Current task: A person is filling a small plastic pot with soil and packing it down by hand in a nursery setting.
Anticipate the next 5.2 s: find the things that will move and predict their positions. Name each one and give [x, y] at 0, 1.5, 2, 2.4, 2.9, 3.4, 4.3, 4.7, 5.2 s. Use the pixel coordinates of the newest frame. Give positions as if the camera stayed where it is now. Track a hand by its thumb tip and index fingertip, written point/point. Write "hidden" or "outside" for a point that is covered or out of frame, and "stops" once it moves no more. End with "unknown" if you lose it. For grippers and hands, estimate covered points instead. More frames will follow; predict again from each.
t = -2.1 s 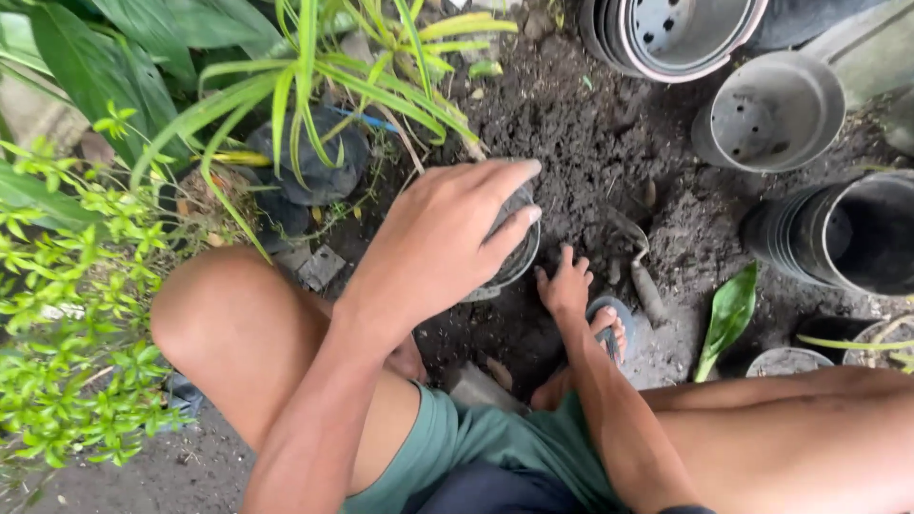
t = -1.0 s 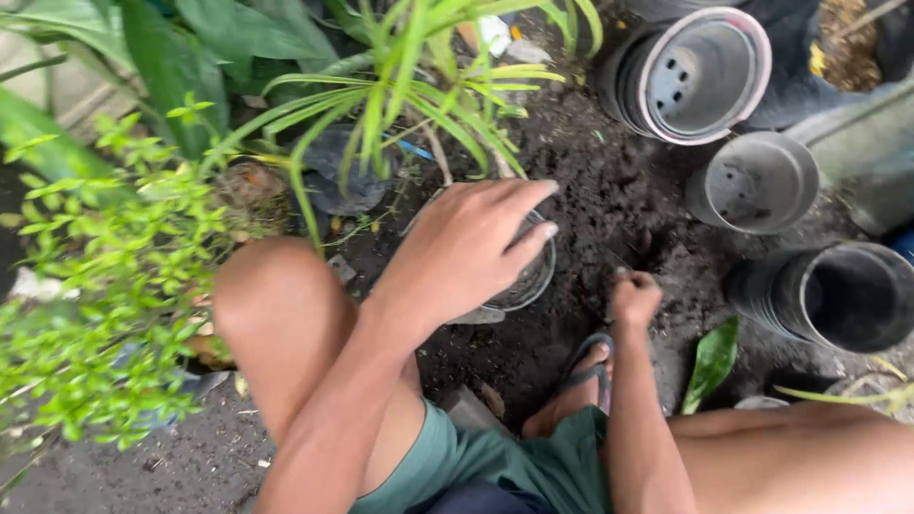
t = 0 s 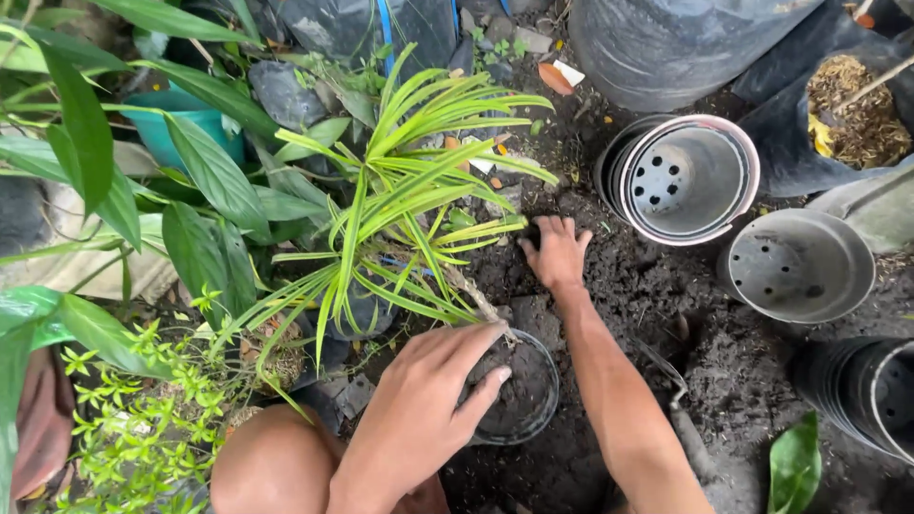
small plastic pot with soil and a striped-leaf plant: [508, 387] [508, 387] [508, 387] [504, 385] [504, 389] [499, 416] [500, 401] [502, 393] [505, 392]
left hand: [503, 376]/[506, 328] [483, 380]/[487, 328] [496, 394]/[504, 344] [495, 379]/[496, 348] [478, 381]/[496, 335] [504, 390]/[502, 329] [492, 372]/[492, 351] [491, 354]/[484, 333] [502, 351]/[478, 309]
right hand: [522, 242]/[536, 224] [588, 304]/[588, 265] [520, 393]/[511, 344] [543, 390]/[539, 353] [543, 404]/[540, 382] [521, 361]/[518, 344] [521, 361]/[522, 351] [529, 364]/[530, 352] [527, 350]/[541, 326]

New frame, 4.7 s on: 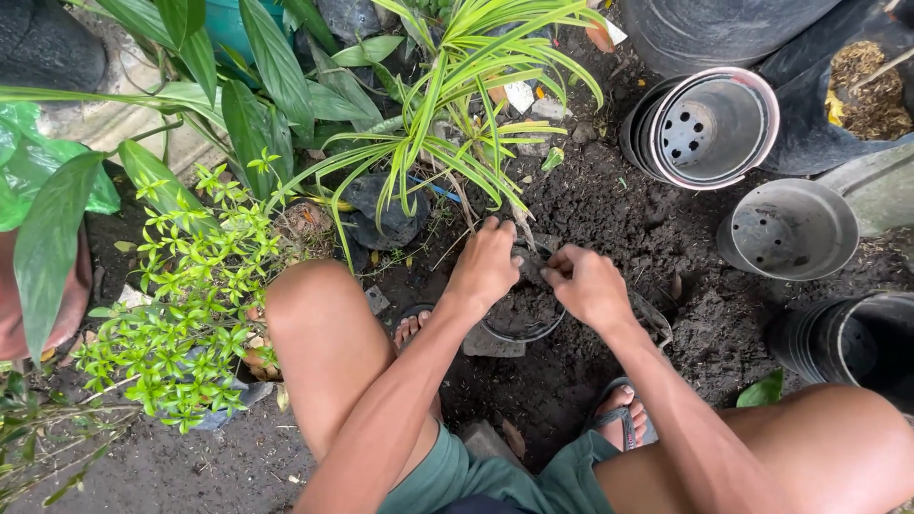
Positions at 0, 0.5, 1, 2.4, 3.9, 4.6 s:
left hand: [518, 261]/[513, 245] [528, 261]/[510, 224] [521, 255]/[520, 242] [534, 256]/[528, 241] [504, 272]/[507, 240] [512, 302]/[506, 280]
right hand: [550, 276]/[550, 269] [549, 265]/[562, 251] [544, 253]/[536, 254] [544, 256]/[543, 251] [542, 329]/[558, 282] [607, 287]/[646, 269]

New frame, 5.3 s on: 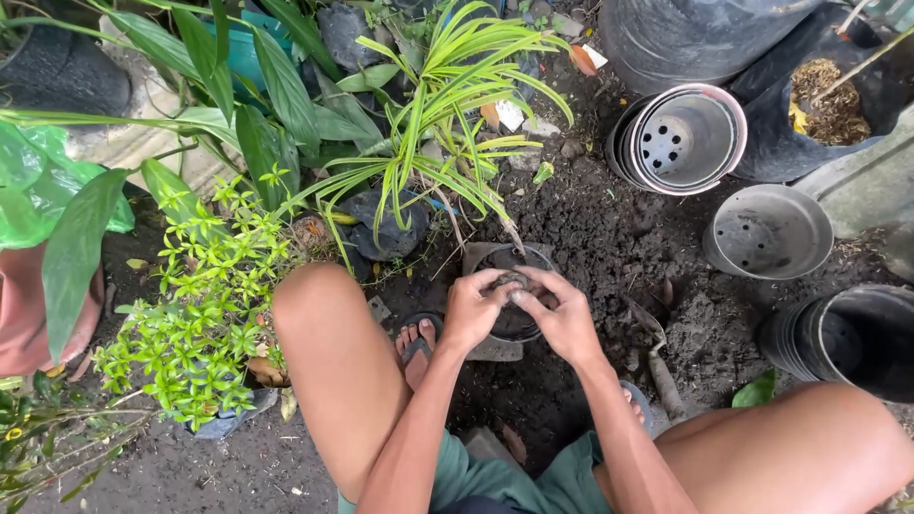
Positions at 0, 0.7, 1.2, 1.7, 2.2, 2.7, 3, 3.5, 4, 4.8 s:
left hand: [520, 283]/[520, 272] [516, 309]/[520, 288] [538, 287]/[502, 235] [525, 294]/[505, 243] [530, 275]/[505, 246] [531, 283]/[503, 243] [532, 297]/[503, 244] [527, 273]/[502, 245] [524, 268]/[502, 246] [517, 284]/[505, 275]
right hand: [516, 290]/[519, 266] [569, 281]/[575, 270] [535, 283]/[564, 269] [546, 283]/[539, 286] [540, 285]/[531, 279] [536, 274]/[534, 274] [540, 273]/[534, 264] [519, 287]/[538, 269] [532, 278]/[537, 268] [533, 281]/[538, 264]

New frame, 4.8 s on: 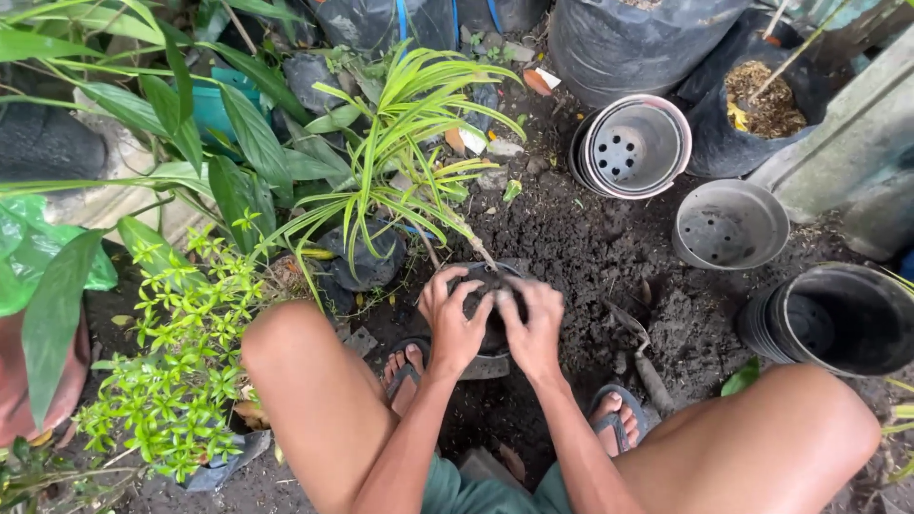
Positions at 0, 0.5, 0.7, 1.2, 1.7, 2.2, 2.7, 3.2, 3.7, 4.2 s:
left hand: [491, 299]/[480, 291] [445, 274]/[433, 262] [433, 278]/[429, 257] [486, 309]/[450, 272] [483, 301]/[456, 277] [480, 293]/[456, 271] stops
right hand: [505, 294]/[509, 277] [488, 314]/[499, 285] [480, 314]/[492, 299] [512, 295]/[520, 282] [525, 286]/[517, 276] [488, 289]/[513, 280] [555, 282]/[560, 285] [591, 314]/[621, 284] [588, 376]/[566, 348] [496, 510]/[488, 444]

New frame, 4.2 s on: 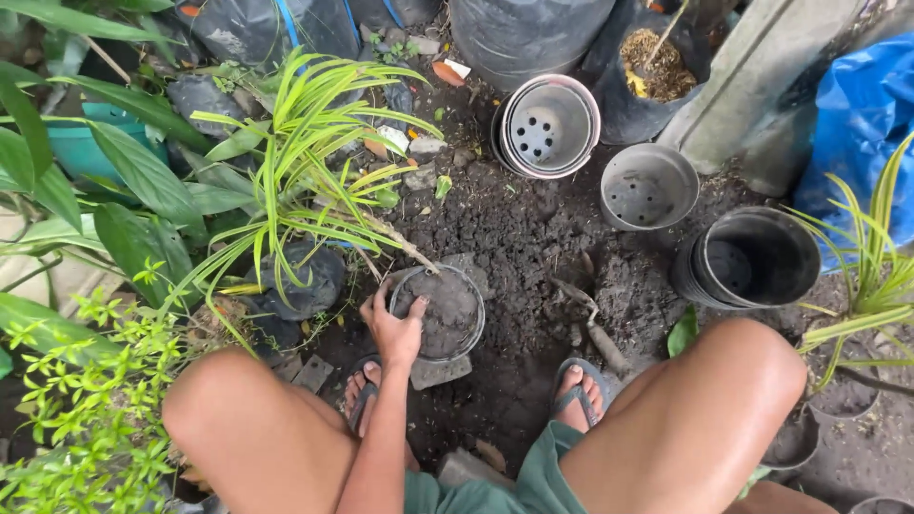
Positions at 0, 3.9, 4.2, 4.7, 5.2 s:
left hand: [427, 304]/[391, 284] [417, 306]/[387, 288] [416, 310]/[370, 290] [440, 304]/[422, 281] [453, 283]/[427, 245]

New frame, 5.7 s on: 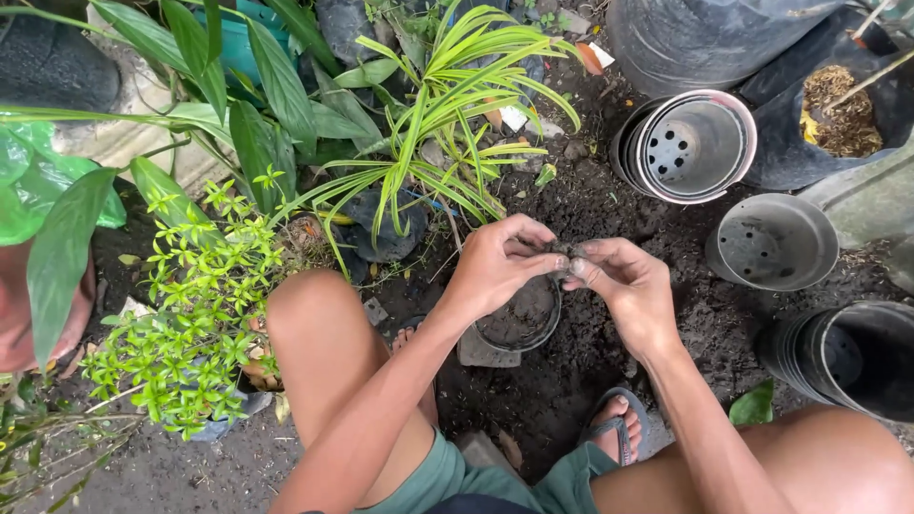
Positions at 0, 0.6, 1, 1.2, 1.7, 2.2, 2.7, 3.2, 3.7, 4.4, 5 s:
small plastic pot with soil and a striped-leaf plant: [516, 308] [505, 301] [511, 296] [507, 295] [497, 299] [502, 294] [503, 305] [514, 303] stops
left hand: [561, 263]/[549, 239] [486, 287]/[482, 272] [487, 280]/[481, 275] [488, 278]/[480, 269] [482, 286]/[464, 264] [489, 285]/[471, 266] [489, 282]/[472, 270] [495, 284]/[478, 271] [482, 275]/[470, 260] [508, 311]/[478, 275] [508, 301]/[477, 275]
right hand: [573, 268]/[575, 256] [495, 297]/[506, 290] [500, 297]/[552, 250] [493, 296]/[539, 263] [493, 304]/[540, 267] [505, 300]/[538, 258] [591, 280]/[612, 272] [585, 259]/[597, 256] [584, 258]/[583, 253] [515, 305]/[570, 282] [522, 306]/[540, 288]

